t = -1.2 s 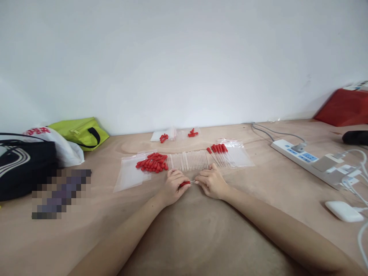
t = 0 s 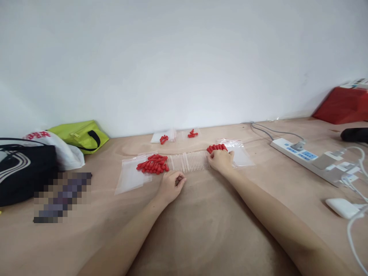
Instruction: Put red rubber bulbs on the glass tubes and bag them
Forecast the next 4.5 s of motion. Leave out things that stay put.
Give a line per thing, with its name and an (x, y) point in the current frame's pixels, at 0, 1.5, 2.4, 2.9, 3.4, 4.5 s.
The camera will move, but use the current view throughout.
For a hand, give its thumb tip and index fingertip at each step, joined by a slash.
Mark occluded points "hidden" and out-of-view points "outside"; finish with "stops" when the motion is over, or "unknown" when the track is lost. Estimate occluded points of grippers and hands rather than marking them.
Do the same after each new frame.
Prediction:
red rubber bulb: hidden (187, 179) (190, 183) (188, 184) (189, 185) (205, 149)
clear glass tube: hidden (203, 171) (197, 179) (197, 182) (197, 184) (209, 156)
left hand: (184, 178)/(183, 181) (189, 180)/(185, 183) (190, 181)/(192, 185) (192, 183)/(191, 186) (192, 184)/(192, 185) (188, 181)/(188, 183)
right hand: (211, 155)/(213, 160) (208, 173)/(200, 170) (204, 178)/(196, 179) (203, 182)/(198, 184) (198, 183)/(196, 185) (209, 154)/(210, 156)

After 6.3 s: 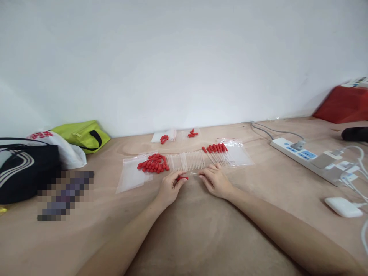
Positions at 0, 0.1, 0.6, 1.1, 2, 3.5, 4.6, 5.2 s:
red rubber bulb: (183, 177) (185, 177) (185, 180) (187, 184) (185, 180) (204, 149) stops
clear glass tube: (195, 174) (195, 175) (194, 180) (195, 182) (193, 180) hidden (210, 158) (210, 158)
red rubber bulb: hidden hidden hidden hidden hidden hidden (167, 163) (187, 179)
left hand: (185, 179)/(187, 175) (185, 178)/(188, 176) (187, 181)/(190, 181) (189, 185)/(191, 186) (189, 182)/(190, 183) (184, 181)/(185, 183) (166, 165)/(166, 166) (191, 183)/(191, 177)
right hand: (201, 177)/(199, 178) (200, 178)/(199, 179) (199, 180)/(196, 181) (199, 181)/(198, 183) (194, 182)/(194, 183) (207, 157)/(207, 160) (209, 170)/(212, 172) (206, 173)/(203, 172)

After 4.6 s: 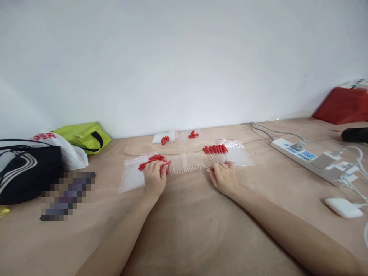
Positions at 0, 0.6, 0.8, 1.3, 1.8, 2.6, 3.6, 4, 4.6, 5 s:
red rubber bulb: (168, 163) (188, 179) (188, 179) (188, 177) (189, 183) (188, 186) (206, 150) stops
clear glass tube: (206, 168) (203, 171) (201, 173) (196, 176) (196, 182) (196, 184) (211, 156) (211, 156) stops
red rubber bulb: hidden hidden hidden hidden hidden hidden hidden hidden (174, 167) (187, 180)
left hand: (168, 166)/(167, 166) (192, 183)/(191, 177) (189, 179)/(190, 179) (189, 179)/(190, 179) (192, 183)/(192, 186) (192, 186)/(193, 188) (185, 183)/(186, 184) (173, 173)/(171, 174) (173, 171)/(169, 172) (188, 182)/(186, 177)
right hand: (210, 170)/(212, 173) (206, 174)/(204, 172) (206, 175)/(200, 172) (205, 178)/(196, 176) (202, 181)/(198, 181) (197, 184)/(196, 187) (215, 153)/(216, 153) (203, 156)/(206, 160) (203, 156)/(205, 159) (209, 170)/(209, 172)

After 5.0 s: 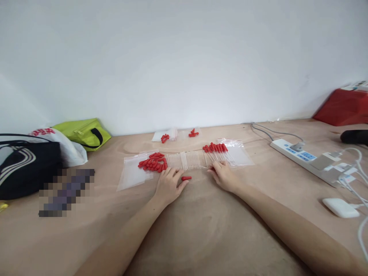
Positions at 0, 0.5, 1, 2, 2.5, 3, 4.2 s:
red rubber bulb: (186, 178) (186, 176) (188, 177) (187, 184) (190, 170) (202, 149) (203, 150)
clear glass tube: (205, 169) (196, 175) (196, 177) (195, 182) (199, 173) hidden hidden
left hand: (187, 180)/(185, 175) (188, 178)/(188, 177) (189, 178)/(190, 178) (191, 184)/(190, 185) (185, 177)/(184, 173) (186, 181)/(184, 184) (174, 168)/(172, 169)
right hand: (209, 169)/(209, 171) (203, 177)/(200, 177) (203, 178)/(199, 178) (199, 182)/(196, 185) (201, 171)/(202, 174) (205, 154)/(205, 154) (207, 156)/(207, 157)

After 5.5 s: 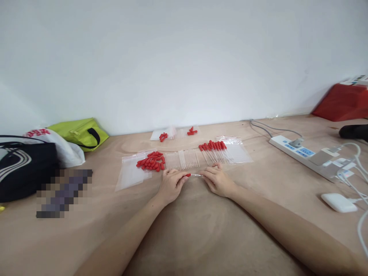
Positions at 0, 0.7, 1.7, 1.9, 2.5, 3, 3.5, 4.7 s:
red rubber bulb: (187, 176) (188, 178) (187, 184) (187, 185) (187, 186) (201, 147) stops
clear glass tube: (196, 175) (195, 177) (195, 182) (195, 184) (195, 185) (208, 153) hidden (206, 157)
left hand: (187, 177)/(190, 176) (189, 179)/(190, 181) (191, 185)/(190, 185) (191, 185)/(190, 186) (191, 185)/(190, 186) (185, 183)/(184, 173) (186, 183)/(185, 177) (183, 176)/(181, 176)
right hand: (204, 177)/(198, 176) (204, 178)/(196, 177) (201, 183)/(198, 185) (199, 183)/(197, 185) (197, 185)/(196, 189) (210, 150)/(210, 151) (207, 150)/(209, 152) (208, 164)/(206, 164)

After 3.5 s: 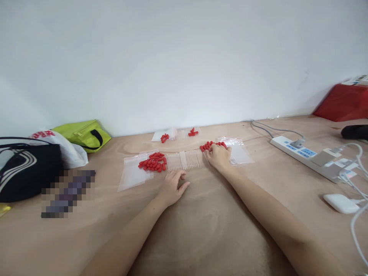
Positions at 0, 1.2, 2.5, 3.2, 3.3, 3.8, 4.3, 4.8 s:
red rubber bulb: hidden (188, 174) (189, 175) (190, 179) (190, 179) (187, 182) (189, 183) (202, 149)
clear glass tube: hidden (205, 161) (198, 175) (197, 178) (197, 178) (196, 180) (197, 182) (208, 154)
left hand: (187, 183)/(187, 177) (184, 176)/(183, 177) (189, 176)/(192, 176) (190, 179)/(192, 181) (190, 179)/(192, 181) (191, 181)/(191, 183) (192, 183)/(192, 185) (183, 178)/(183, 173)
right hand: (208, 150)/(210, 153) (209, 164)/(207, 165) (205, 177)/(201, 177) (205, 177)/(200, 178) (205, 177)/(201, 178) (207, 179)/(201, 181) (200, 182)/(198, 185) (208, 154)/(208, 154)

